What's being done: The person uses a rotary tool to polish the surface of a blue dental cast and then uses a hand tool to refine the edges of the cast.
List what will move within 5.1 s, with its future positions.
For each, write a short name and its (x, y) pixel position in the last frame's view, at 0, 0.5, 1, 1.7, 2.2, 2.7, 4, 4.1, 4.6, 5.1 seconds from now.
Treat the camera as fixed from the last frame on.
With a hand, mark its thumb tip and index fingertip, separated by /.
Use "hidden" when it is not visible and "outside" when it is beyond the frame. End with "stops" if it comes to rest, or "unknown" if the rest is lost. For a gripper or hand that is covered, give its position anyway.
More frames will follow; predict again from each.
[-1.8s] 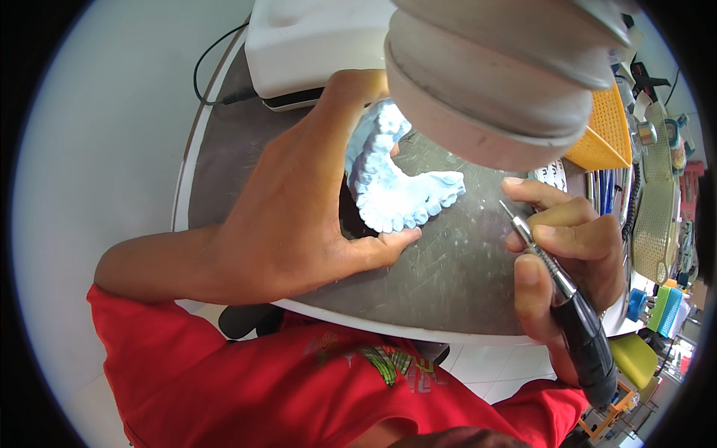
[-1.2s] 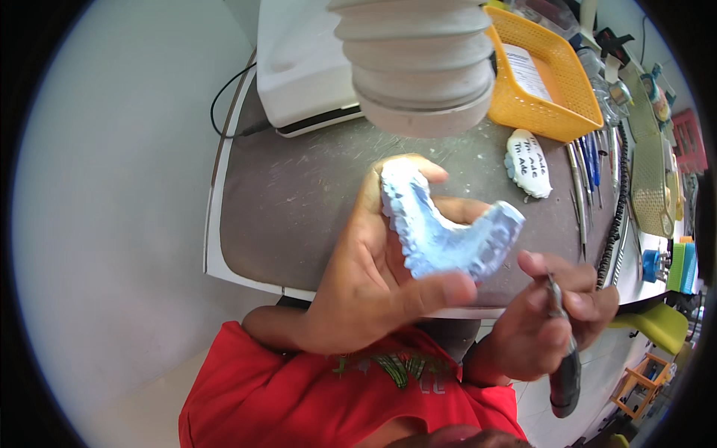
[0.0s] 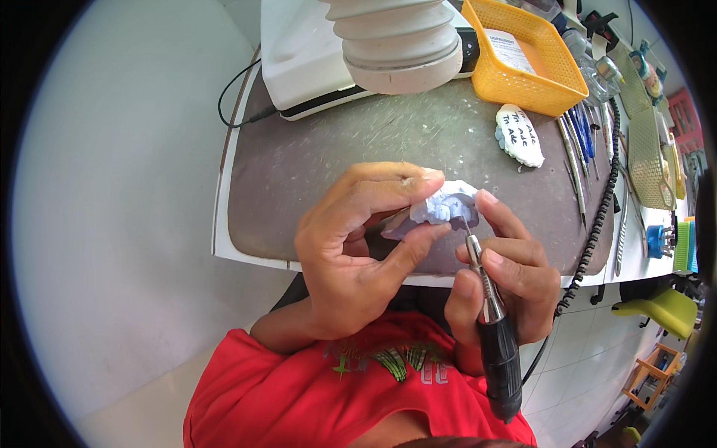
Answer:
left hand: (432, 230)/(426, 182) (431, 239)/(427, 193) stops
right hand: (445, 267)/(489, 256) (447, 274)/(487, 254) (446, 280)/(484, 254) (449, 280)/(487, 251) (449, 279)/(486, 252) (449, 278)/(486, 252) (450, 284)/(485, 255) (448, 289)/(484, 257) (448, 290)/(484, 258) (445, 278)/(482, 254)

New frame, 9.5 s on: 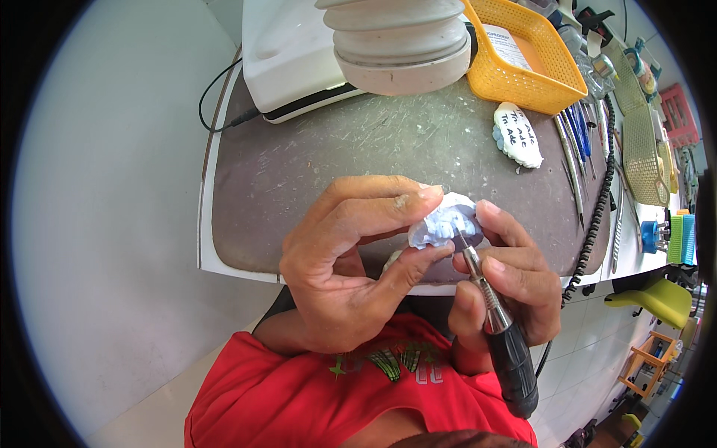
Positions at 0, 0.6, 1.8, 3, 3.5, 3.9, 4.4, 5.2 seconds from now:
blue dental arch cast: (446, 222) (445, 223) (446, 223) (445, 223) (446, 223) (446, 223) (447, 224) (451, 236)
black and silver rotary handpiece: (502, 332) (501, 331) (500, 331) (500, 331) (502, 331) (502, 331) (499, 330) (532, 323)
left hand: (434, 250)/(426, 202) (432, 250)/(423, 202) (434, 248)/(426, 200) (437, 249)/(424, 201) (436, 250)/(425, 200) (433, 250)/(423, 203) (428, 252)/(421, 210) (438, 252)/(411, 191)
right hand: (455, 297)/(487, 262) (454, 297)/(486, 262) (453, 297)/(486, 263) (453, 294)/(486, 258) (455, 294)/(487, 260) (442, 284)/(485, 261) (453, 293)/(485, 259) (497, 282)/(538, 241)

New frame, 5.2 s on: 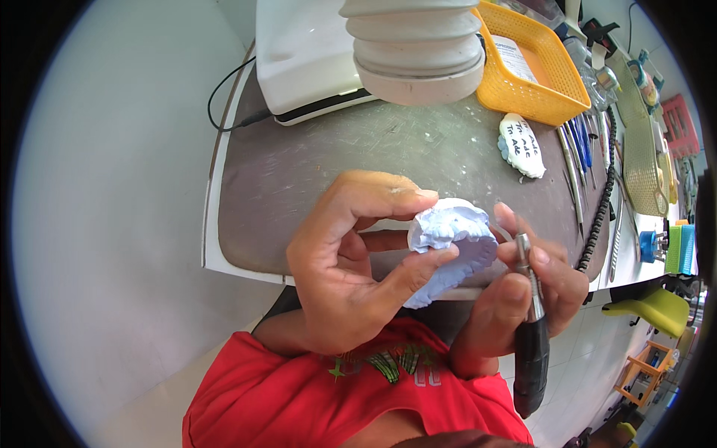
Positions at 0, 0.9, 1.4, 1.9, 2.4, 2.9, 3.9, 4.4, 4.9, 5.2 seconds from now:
blue dental arch cast: (457, 242) (463, 251) (460, 219) (454, 204) (452, 217) (453, 221) stops
black and silver rotary handpiece: (532, 327) (543, 291) (536, 300) (526, 298) (546, 291) (515, 333) (511, 326) (514, 325) stops
left hand: (444, 257)/(421, 197) (447, 244)/(437, 196) (447, 224)/(426, 164) (447, 210)/(434, 145) (435, 221)/(408, 177) (440, 252)/(414, 216) (455, 253)/(424, 223) stops
right hand: (500, 287)/(539, 249) (504, 255)/(528, 220) (465, 255)/(523, 218) (446, 261)/(511, 211) (487, 233)/(517, 198) (455, 296)/(506, 270) stops

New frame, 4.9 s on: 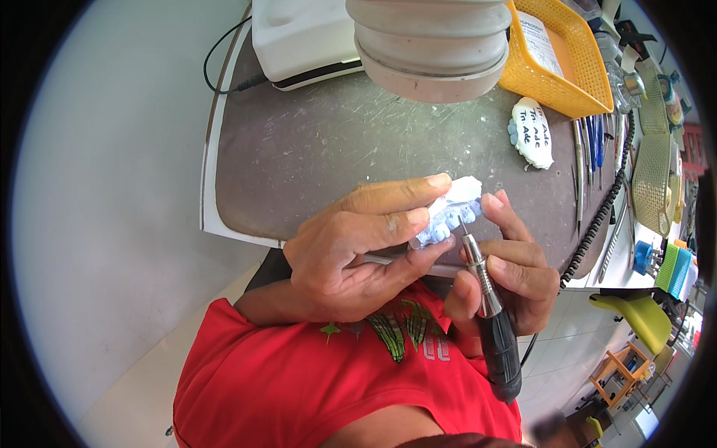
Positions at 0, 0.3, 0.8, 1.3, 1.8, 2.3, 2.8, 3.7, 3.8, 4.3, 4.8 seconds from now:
blue dental arch cast: (449, 209) (449, 210) (449, 210) (448, 211) (448, 211) (448, 211) (450, 211) (459, 235) (464, 237) (459, 240) (475, 213)
black and silver rotary handpiece: (494, 319) (494, 319) (497, 318) (494, 319) (494, 319) (494, 319) (493, 318) (522, 330) (534, 328) (528, 307) (551, 295)
right hand: (436, 281)/(492, 259) (435, 284)/(489, 261) (441, 279)/(493, 257) (436, 283)/(488, 263) (438, 283)/(490, 263) (435, 284)/(489, 261) (433, 284)/(488, 262) (497, 319)/(543, 270) (525, 314)/(553, 255) (484, 254)/(529, 222) (506, 216)/(535, 193)

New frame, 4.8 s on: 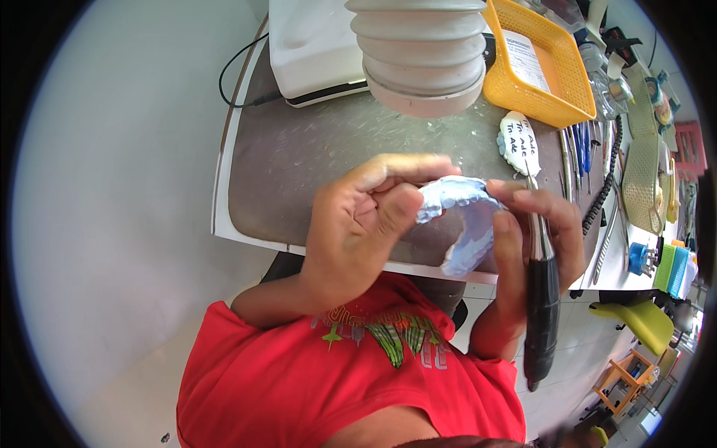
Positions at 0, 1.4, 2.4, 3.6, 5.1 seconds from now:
blue dental arch cast: (466, 213) (450, 204) (457, 219) (441, 210) (438, 209)
black and silver rotary handpiece: (541, 286) (553, 269) (551, 315) (501, 306) (496, 306)
left hand: (434, 195)/(439, 169) (458, 243)/(437, 181) (461, 245)/(443, 174) (450, 227)/(455, 166) (445, 226)/(451, 169)
right hand: (495, 216)/(520, 193) (502, 214)/(530, 188) (528, 249)/(562, 201) (445, 283)/(493, 256) (440, 270)/(487, 256)

